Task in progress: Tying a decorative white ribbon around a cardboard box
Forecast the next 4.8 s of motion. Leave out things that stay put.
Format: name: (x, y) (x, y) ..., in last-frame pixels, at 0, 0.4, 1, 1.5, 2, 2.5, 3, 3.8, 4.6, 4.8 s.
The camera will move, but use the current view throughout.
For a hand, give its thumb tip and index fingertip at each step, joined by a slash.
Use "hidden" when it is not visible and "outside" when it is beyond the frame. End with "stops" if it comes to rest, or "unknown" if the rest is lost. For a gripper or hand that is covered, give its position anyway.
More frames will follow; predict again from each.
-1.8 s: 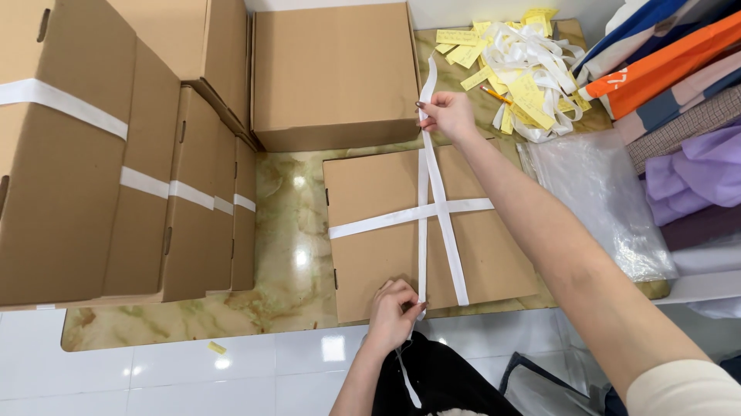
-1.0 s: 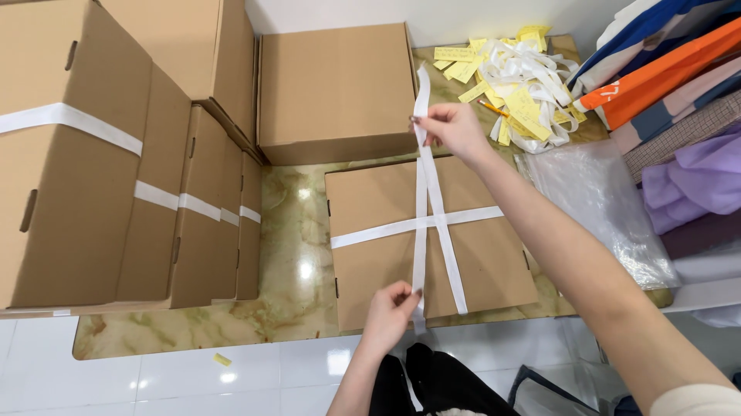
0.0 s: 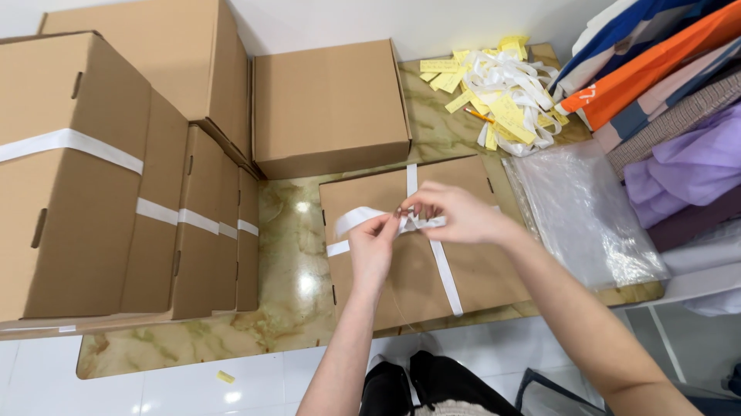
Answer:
white ribbon: (410, 222) (405, 226) (400, 236) (409, 235) (413, 233) (418, 229) (417, 228) (422, 229) (409, 231) (411, 230)
left hand: (402, 217)/(404, 220) (394, 219)/(402, 221) (372, 231)/(385, 227) (370, 335)/(370, 350) (401, 243)/(393, 251) (411, 243)/(403, 250) (403, 236)/(406, 240) (426, 243)/(426, 257) (401, 235)/(417, 257) (401, 235)/(418, 256)
right hand: (421, 234)/(405, 213) (400, 227)/(400, 218) (409, 240)/(410, 239) (433, 274)/(432, 273) (437, 284)/(432, 281) (440, 285)/(435, 283) (433, 286)/(433, 288) (416, 280)/(416, 284) (427, 235)/(424, 234) (425, 242)/(415, 235)

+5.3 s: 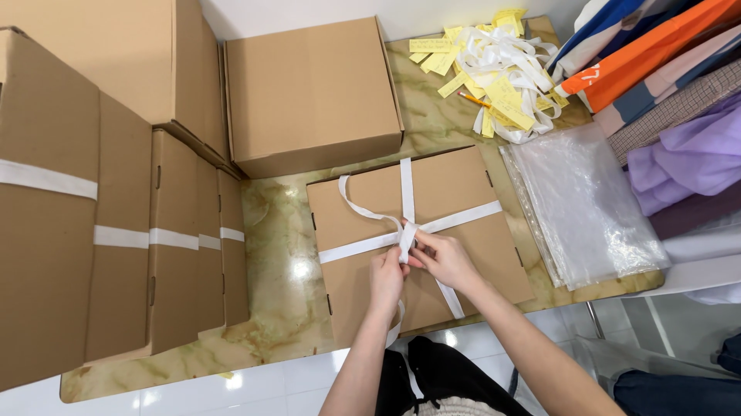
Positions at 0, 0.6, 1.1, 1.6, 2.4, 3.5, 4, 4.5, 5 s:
white ribbon: (408, 236) (406, 239) (414, 239) (419, 234) (410, 245) (414, 214) (411, 217) (410, 208) (412, 204)
left hand: (400, 250)/(419, 264) (403, 243)/(411, 265) (389, 253)/(393, 266) (378, 268)/(378, 283) (401, 263)/(401, 281) (414, 216)/(411, 223) (405, 197)/(411, 198) (404, 192)/(412, 215) (407, 189)/(421, 209)
right hand: (412, 252)/(403, 237) (412, 251)/(417, 252) (473, 206)/(483, 217) (472, 166)/(482, 169) (404, 257)/(399, 251) (414, 206)/(407, 198) (430, 199)/(432, 193) (424, 193)/(417, 191) (418, 212)/(417, 216)

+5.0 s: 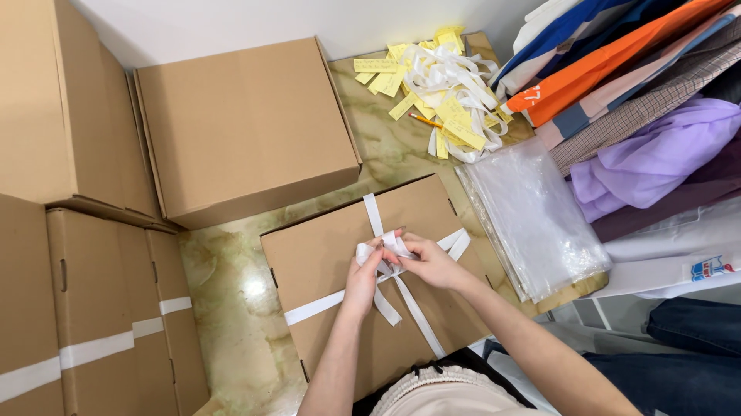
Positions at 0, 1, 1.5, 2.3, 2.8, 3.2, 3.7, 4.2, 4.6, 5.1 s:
white ribbon: (390, 257) (394, 273) (388, 265) (386, 264) (391, 263) (391, 261) (390, 263) (393, 260) (399, 262) (401, 263)
left hand: (386, 245)/(402, 264) (372, 272)/(378, 285) (380, 251)/(394, 236) (380, 267)/(379, 264) (383, 271)/(377, 271) (382, 262)/(379, 263) (389, 260)/(391, 266) (389, 256)/(389, 272) (359, 259)/(363, 273) (360, 264)/(356, 282)
right hand: (396, 261)/(396, 265) (398, 244)/(403, 259) (388, 264)/(388, 276) (390, 256)/(385, 258) (389, 251)/(389, 256) (389, 253)/(388, 257) (382, 241)/(376, 245) (398, 266)/(405, 273) (433, 257)/(441, 272) (441, 260)/(448, 275)

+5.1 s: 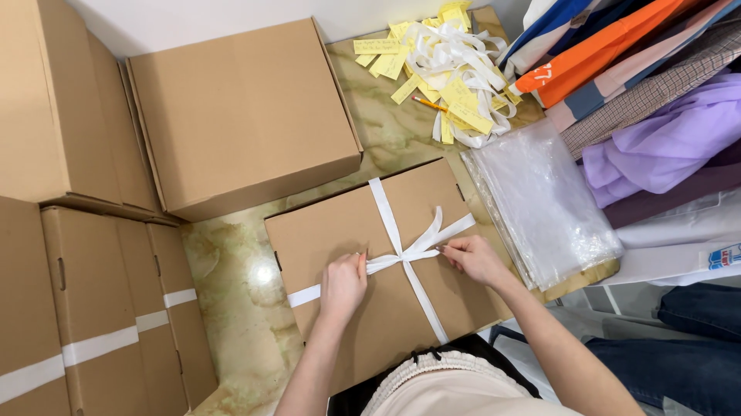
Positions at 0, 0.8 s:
left hand: (361, 258)/(358, 276) (327, 322)/(286, 310)
right hand: (444, 253)/(451, 268) (423, 271)/(425, 235)

